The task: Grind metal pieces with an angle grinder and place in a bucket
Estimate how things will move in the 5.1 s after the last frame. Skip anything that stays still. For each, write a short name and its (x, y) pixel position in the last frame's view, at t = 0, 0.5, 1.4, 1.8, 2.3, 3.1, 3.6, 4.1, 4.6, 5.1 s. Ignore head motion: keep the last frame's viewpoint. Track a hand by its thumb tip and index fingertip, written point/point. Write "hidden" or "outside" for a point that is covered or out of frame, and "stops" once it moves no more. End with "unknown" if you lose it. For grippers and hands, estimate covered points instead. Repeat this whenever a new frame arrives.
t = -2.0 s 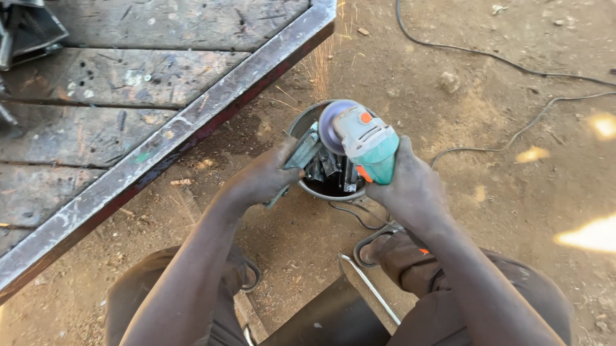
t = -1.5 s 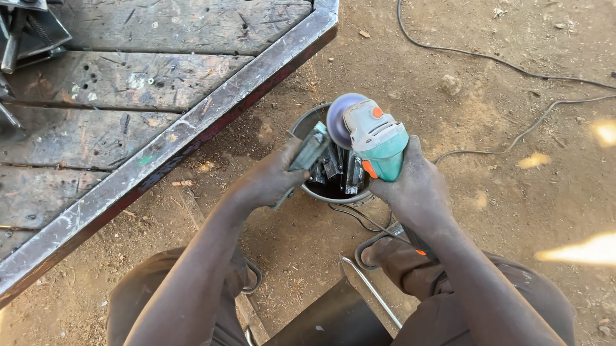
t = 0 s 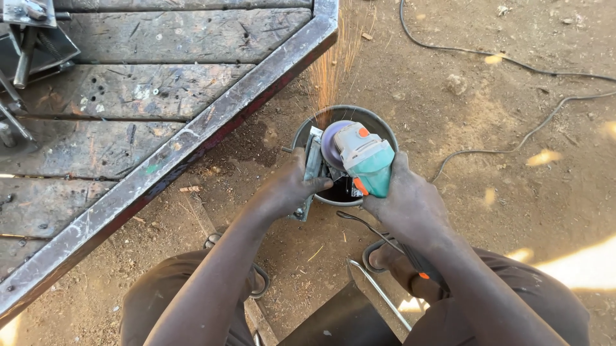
teal and grey angle grinder: (369, 163) (370, 165) (370, 158) (370, 158) (367, 161) (356, 175) (358, 175) (388, 151) (373, 160) (369, 160)
welded steel bracket: (309, 173) (315, 176) (321, 175) (326, 174) (301, 150) (284, 141) (283, 142) (311, 170) (317, 187) (318, 191)
left hand: (332, 180)/(300, 153) (319, 152)/(309, 166) (318, 146)/(307, 155) (317, 145)/(321, 150) (286, 131)/(295, 139) (265, 124)/(269, 133) (260, 123)/(265, 135) (325, 177)/(321, 164) (333, 190)/(329, 173) (335, 192)/(330, 180)
right hand: (368, 201)/(391, 171) (367, 201)/(390, 177) (370, 195)/(392, 168) (373, 196)/(394, 170) (369, 201)/(391, 172) (359, 212)/(379, 182) (361, 212)/(379, 183) (378, 188)/(405, 160) (371, 196)/(394, 166) (369, 199)/(391, 166)

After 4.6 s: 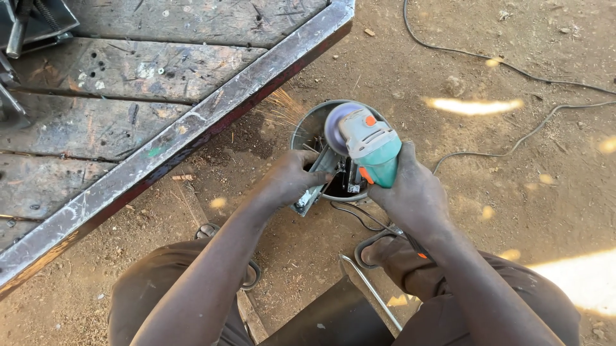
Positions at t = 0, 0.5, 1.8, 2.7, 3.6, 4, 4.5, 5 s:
teal and grey angle grinder: (375, 153) (372, 153) (370, 152) (381, 145) (359, 166) (367, 170) (347, 178) (346, 182)
welded steel bracket: (318, 178) (318, 182) (316, 178) (328, 156) (295, 152) (267, 130) (265, 133) (273, 136)
left hand: (334, 182)/(330, 165) (336, 183)/(331, 171) (334, 174)/(328, 164) (309, 125)/(322, 136) (275, 130)/(296, 139) (236, 105)/(245, 108) (245, 106)/(234, 107) (254, 110)/(254, 121)
right hand: (372, 189)/(396, 160) (370, 191)/(393, 160) (365, 187)/(390, 160) (375, 182)/(399, 155) (350, 202)/(371, 166) (352, 204)/(374, 171) (353, 215)/(369, 180) (354, 217)/(368, 179)

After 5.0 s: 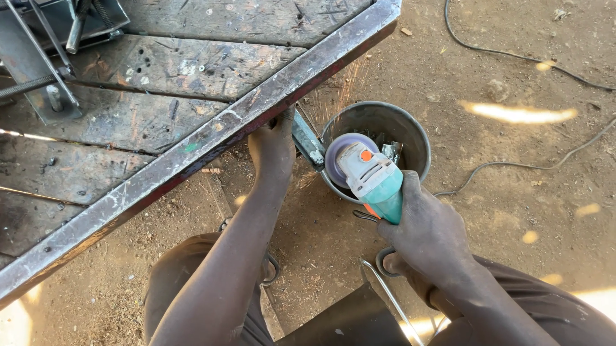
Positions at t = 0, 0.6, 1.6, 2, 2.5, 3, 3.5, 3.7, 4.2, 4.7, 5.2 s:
teal and grey angle grinder: (376, 186) (371, 195) (370, 199) (370, 199) (396, 178) (400, 176) (396, 178) (399, 175) (399, 177) (432, 161) (401, 172)
welded steel bracket: (304, 135) (299, 131) (303, 131) (305, 130) (311, 123) (314, 122) (318, 122) (315, 123) (317, 121) (311, 126) (301, 134)
left hand: (287, 108)/(286, 119) (282, 110)/(283, 125) (287, 111)/(286, 115) (291, 116)/(277, 139) (291, 111)/(293, 115) (291, 113)/(281, 143) (295, 106)/(280, 144) (293, 108)/(279, 144) (293, 106)/(279, 140) (277, 119)/(280, 123) (270, 107)/(277, 111)
right hand: (383, 223)/(400, 185) (381, 232)/(399, 200) (381, 240)/(393, 197) (378, 239)/(393, 203) (395, 218)/(418, 188) (395, 213)/(420, 188) (396, 218)/(412, 176) (397, 214)/(419, 185) (398, 216)/(423, 191) (415, 193)/(449, 165) (387, 209)/(416, 179)

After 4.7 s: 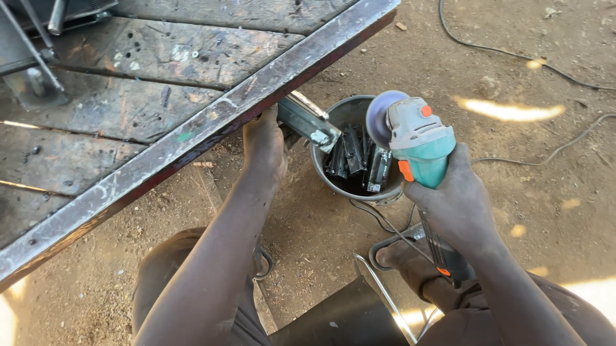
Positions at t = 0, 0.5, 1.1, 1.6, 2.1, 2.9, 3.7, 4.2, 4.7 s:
teal and grey angle grinder: (424, 154) (393, 165) (394, 168) (421, 158) (423, 148) (406, 148) (422, 143) (412, 148) (416, 145)
welded steel bracket: (303, 119) (293, 127) (301, 118) (324, 132) (334, 150) (343, 158) (349, 154) (350, 162) (348, 155)
left hand: (269, 112)/(271, 116) (261, 99)/(268, 103) (260, 111)/(261, 111) (334, 133)/(327, 119) (333, 176)/(332, 158) (341, 171)/(347, 161) (347, 152)/(350, 153) (347, 158)/(350, 160) (343, 153)/(346, 155)
right hand: (407, 186)/(440, 158) (380, 202)/(408, 172) (378, 200)/(401, 164) (398, 180)/(428, 149) (403, 180)/(437, 153) (399, 183)/(426, 158) (407, 174)/(442, 150) (409, 182)/(433, 152) (410, 181)/(437, 150)

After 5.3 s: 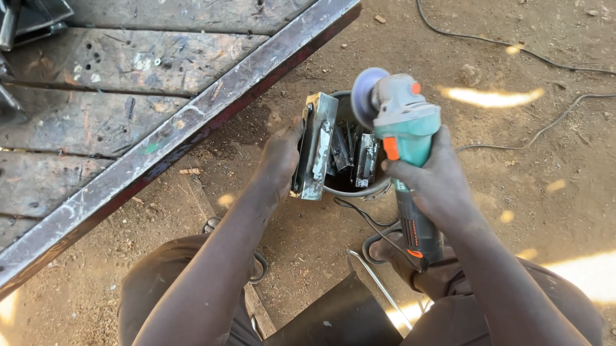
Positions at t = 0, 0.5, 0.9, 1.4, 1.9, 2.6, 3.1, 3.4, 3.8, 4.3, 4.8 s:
teal and grey angle grinder: (408, 136) (401, 136) (393, 166) (390, 163) (406, 151) (386, 163) (387, 166) (403, 153) (403, 150) (450, 150) (472, 142)
welded steel bracket: (314, 146) (319, 144) (307, 131) (298, 122) (319, 119) (320, 114) (321, 110) (314, 109) (320, 128) (310, 145) (331, 163)
left hand: (298, 129)/(310, 139) (310, 122)/(323, 132) (285, 102)/(297, 112) (259, 106)/(278, 114) (283, 116)/(285, 113) (292, 113)/(295, 114) (291, 110)/(299, 111) (275, 108)/(285, 110) (280, 108)/(300, 119) (309, 132)/(286, 123) (326, 136)/(331, 139)
right hand: (384, 164)/(410, 129) (379, 165)/(407, 138) (375, 177)/(389, 152) (371, 185)/(384, 161) (389, 165)/(408, 146) (373, 187)/(386, 157) (369, 196)/(385, 161) (388, 180)/(410, 149) (385, 175)/(412, 148) (434, 142)/(442, 129) (456, 136)/(450, 132)

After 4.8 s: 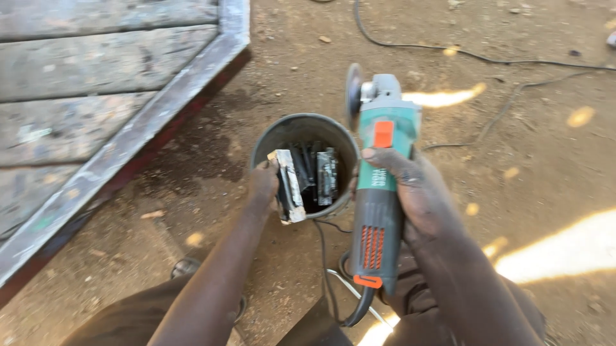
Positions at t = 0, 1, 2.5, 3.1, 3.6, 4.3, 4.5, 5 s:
teal and grey angle grinder: (383, 159) (344, 173) (342, 173) (319, 200) (302, 195) (297, 185) (281, 208) (285, 197)
welded steel bracket: (287, 185) (245, 196) (245, 196) (245, 196) (245, 196) (245, 196) (245, 196) hidden
welded steel bracket: hidden outside (242, 190) (227, 170) (229, 185) (231, 185) (228, 187) (223, 186)
left hand: (276, 160)/(283, 162) outside (223, 164)/(238, 178) (190, 149)/(210, 152) (205, 155)/(233, 171) (213, 160)/(232, 159) (205, 157)/(223, 168) (207, 159)/(224, 166)
right hand: (365, 156)/(365, 151) (325, 170)/(332, 170) (320, 167)/(330, 166) (295, 205)/(313, 192) (284, 223)/(296, 180) (286, 224)/(307, 181) (280, 251)/(299, 197) (286, 242)/(303, 185)

